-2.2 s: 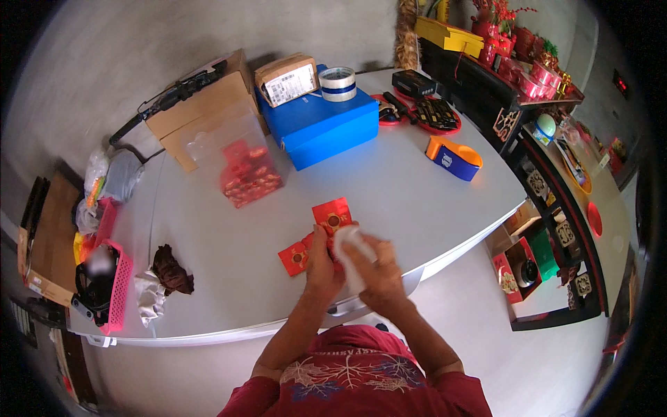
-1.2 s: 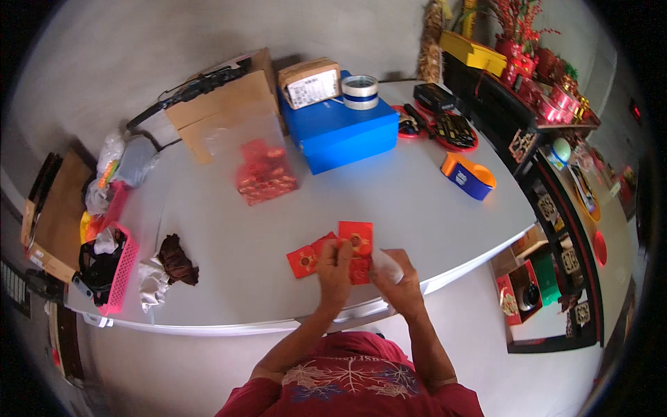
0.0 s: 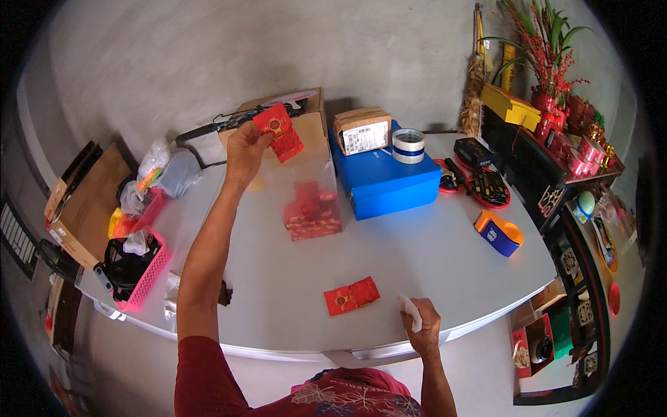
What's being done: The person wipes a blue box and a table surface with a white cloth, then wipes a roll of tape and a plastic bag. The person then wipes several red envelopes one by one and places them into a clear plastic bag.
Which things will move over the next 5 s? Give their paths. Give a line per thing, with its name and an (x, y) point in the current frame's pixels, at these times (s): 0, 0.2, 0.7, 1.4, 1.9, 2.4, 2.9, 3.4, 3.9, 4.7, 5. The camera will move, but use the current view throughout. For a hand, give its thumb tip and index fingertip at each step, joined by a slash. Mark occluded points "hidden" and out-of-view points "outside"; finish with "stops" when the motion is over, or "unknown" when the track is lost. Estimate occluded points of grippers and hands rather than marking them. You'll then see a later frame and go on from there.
white cloth: (411, 312) (412, 313) (412, 314) (412, 317) (409, 316) (431, 300) (397, 305) (429, 309) (413, 314) (394, 299) (388, 324)
red envelope with gold emblem: (279, 132) (281, 145) (281, 150) (286, 187) stops
red envelope with gold emblem: (351, 296) (351, 296) (351, 296) (351, 296) (362, 296) (406, 294) (422, 282) (406, 289) (401, 289) (401, 273) (396, 286)
left hand: (270, 135)/(270, 129) (272, 145)/(272, 134) (273, 153)/(275, 139) (261, 169)/(257, 165) (357, 302)/(344, 289) (399, 299)/(402, 282) (401, 294)/(411, 284) (398, 302)/(401, 275) (396, 301)/(399, 276) (390, 293)/(398, 274) (389, 286)/(395, 279)
right hand: (406, 313)/(406, 304) (408, 314)/(407, 306) (409, 314)/(408, 306) (409, 315)/(408, 306) (405, 315)/(405, 305) (421, 302)/(428, 286) (393, 320)/(394, 296) (420, 318)/(423, 293) (416, 321)/(412, 299) (393, 314)/(392, 291) (392, 338)/(383, 320)

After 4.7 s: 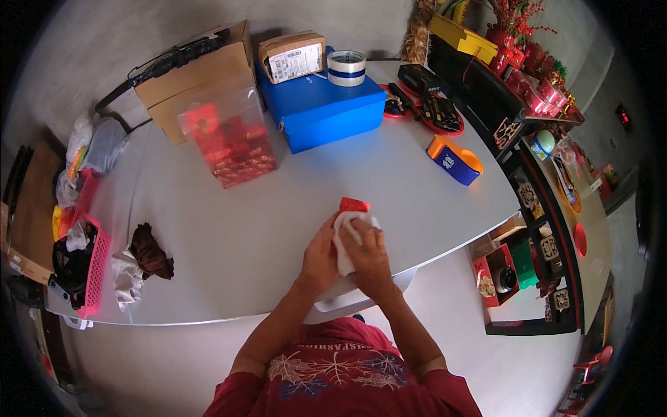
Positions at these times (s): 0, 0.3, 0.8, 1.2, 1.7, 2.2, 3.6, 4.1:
white cloth: (347, 240) (345, 269) (361, 242) (352, 237) (354, 229) (336, 266) (345, 236) (346, 260)
red envelope with gold emblem: (351, 210) (348, 226) (347, 231) (336, 235) (338, 245) (324, 229) (328, 237) (327, 235)
left hand: (341, 233)/(348, 210) (339, 226)/(345, 216) (341, 232)/(341, 214) (327, 230)/(348, 224) (329, 226)/(345, 223) (303, 218)/(337, 215) (307, 216)/(335, 204) (311, 218)/(331, 205)
right hand: (349, 257)/(344, 231) (352, 284)/(338, 265) (348, 244)/(356, 217) (344, 248)/(351, 218) (349, 239)/(352, 212) (341, 280)/(331, 256) (348, 251)/(349, 216) (341, 278)/(333, 252)

